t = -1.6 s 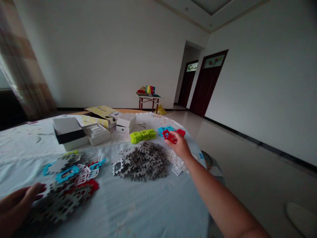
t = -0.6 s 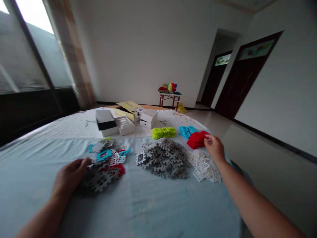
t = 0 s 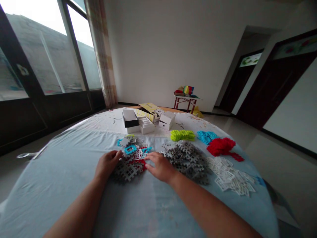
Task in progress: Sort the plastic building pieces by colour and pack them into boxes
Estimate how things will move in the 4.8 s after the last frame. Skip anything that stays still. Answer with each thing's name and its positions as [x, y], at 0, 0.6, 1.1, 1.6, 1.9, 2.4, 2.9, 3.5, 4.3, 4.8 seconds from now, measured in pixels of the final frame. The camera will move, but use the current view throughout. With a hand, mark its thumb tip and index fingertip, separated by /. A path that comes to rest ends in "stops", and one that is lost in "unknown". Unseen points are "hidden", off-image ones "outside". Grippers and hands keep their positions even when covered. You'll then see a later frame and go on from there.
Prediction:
grey square tile: [130, 171] [129, 175] [177, 150] hidden hidden hidden hidden hidden hidden hidden
grey window tile: hidden hidden [126, 177] [126, 177] [126, 175] [124, 178] [159, 154] [185, 154] hidden hidden
grey window tile: hidden hidden [141, 172] [141, 172] [141, 172] [141, 172] [141, 172] [141, 172] [139, 173] [170, 148]
right hand: [146, 165]/[143, 160] [136, 180]/[136, 173] [183, 146]/[181, 142] [168, 181]/[164, 180] [168, 187]/[163, 186] stops

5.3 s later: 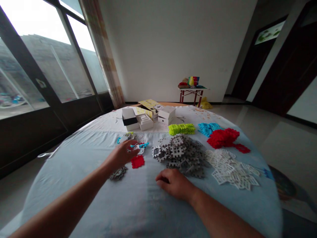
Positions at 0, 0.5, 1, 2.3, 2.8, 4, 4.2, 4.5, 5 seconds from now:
grey lattice tile: [118, 173] [115, 171] [127, 152] [177, 149] [177, 149] hidden hidden hidden hidden
solid red square tile: [138, 162] [138, 162] [138, 162] [138, 162] [138, 162] [138, 162] [138, 162] [138, 162] [134, 170]
left hand: [140, 149]/[138, 143] [113, 181]/[123, 164] [136, 152]/[138, 151] [116, 183]/[125, 165] [115, 179]/[122, 166] [129, 138]/[128, 136] [118, 143]/[118, 141] stops
right hand: [159, 183]/[156, 183] [159, 182]/[156, 182] [159, 182]/[156, 181] [158, 182]/[155, 182] [158, 182]/[156, 182] [158, 182]/[155, 182] [156, 182]/[152, 181] [140, 170]/[137, 170] [139, 162]/[136, 162]

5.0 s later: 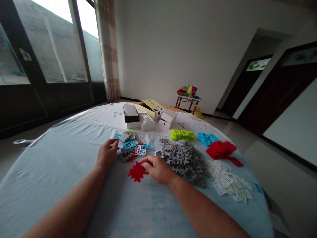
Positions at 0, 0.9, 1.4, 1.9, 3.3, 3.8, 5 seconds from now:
solid red square tile: [137, 172] [215, 153] [235, 159] hidden [231, 161] [231, 161] hidden
red toothed tile: hidden [135, 156] [135, 156] [135, 156] [135, 156] [139, 159] [247, 158]
blue triangle tile: [145, 147] [145, 147] [145, 147] [145, 147] [149, 166] stops
right hand: [144, 164]/[140, 164] [213, 158]/[216, 148] [238, 157]/[244, 154] [228, 147]/[227, 144] [140, 160]/[139, 159] [138, 158]/[138, 153] [252, 159]/[250, 156]

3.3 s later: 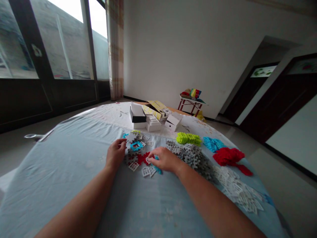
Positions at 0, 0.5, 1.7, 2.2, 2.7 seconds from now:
red toothed tile: [143, 159] [148, 160] [257, 167] [248, 167] [248, 167]
right hand: [149, 162]/[148, 161] [147, 159]/[146, 155] [263, 169]/[260, 165] [262, 171]/[257, 165] [222, 151]/[217, 146]

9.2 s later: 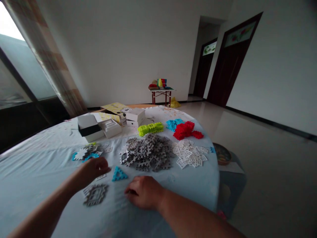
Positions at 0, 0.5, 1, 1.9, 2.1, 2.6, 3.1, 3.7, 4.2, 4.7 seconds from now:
white arched window insert: [103, 168] [175, 148] hidden hidden hidden hidden hidden hidden hidden hidden
white window insert: [101, 177] [101, 177] [101, 177] [106, 161] [138, 155] [169, 145] hidden hidden hidden hidden
white grid window insert: [88, 190] [88, 190] [88, 190] [88, 190] [88, 190] [88, 190] [88, 190] [85, 190] [96, 160] [173, 150]
left hand: [112, 168]/[104, 170] [178, 145]/[174, 151] [133, 143]/[131, 144] [112, 163]/[101, 170] [141, 158]/[131, 163] [168, 145]/[167, 142] [103, 175]/[103, 172] [86, 195]/[88, 189] [97, 159]/[97, 160] [172, 150]/[171, 151]
right hand: [126, 197]/[123, 195] [130, 195]/[130, 192] [130, 196]/[126, 195] [129, 195]/[125, 195] [129, 194]/[126, 194] [132, 195]/[132, 200] [129, 196]/[125, 198] [128, 196]/[125, 198] [129, 195]/[125, 194] [131, 194]/[132, 194]

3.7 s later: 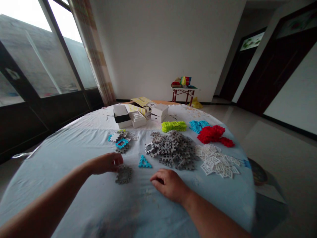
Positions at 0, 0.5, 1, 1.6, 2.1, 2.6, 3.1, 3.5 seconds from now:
white grid window insert: [119, 166] [130, 144] [201, 151] hidden hidden hidden hidden hidden
grey patterned square tile: [124, 175] [124, 175] [124, 175] [124, 175] [125, 170] [167, 130] [176, 157] [176, 157]
left hand: [120, 170]/[121, 166] [132, 143]/[130, 144] [200, 151]/[198, 152] [131, 165]/[130, 158] [128, 177]/[131, 165] [168, 135]/[163, 128] [146, 152]/[144, 147] [143, 169]/[146, 157]

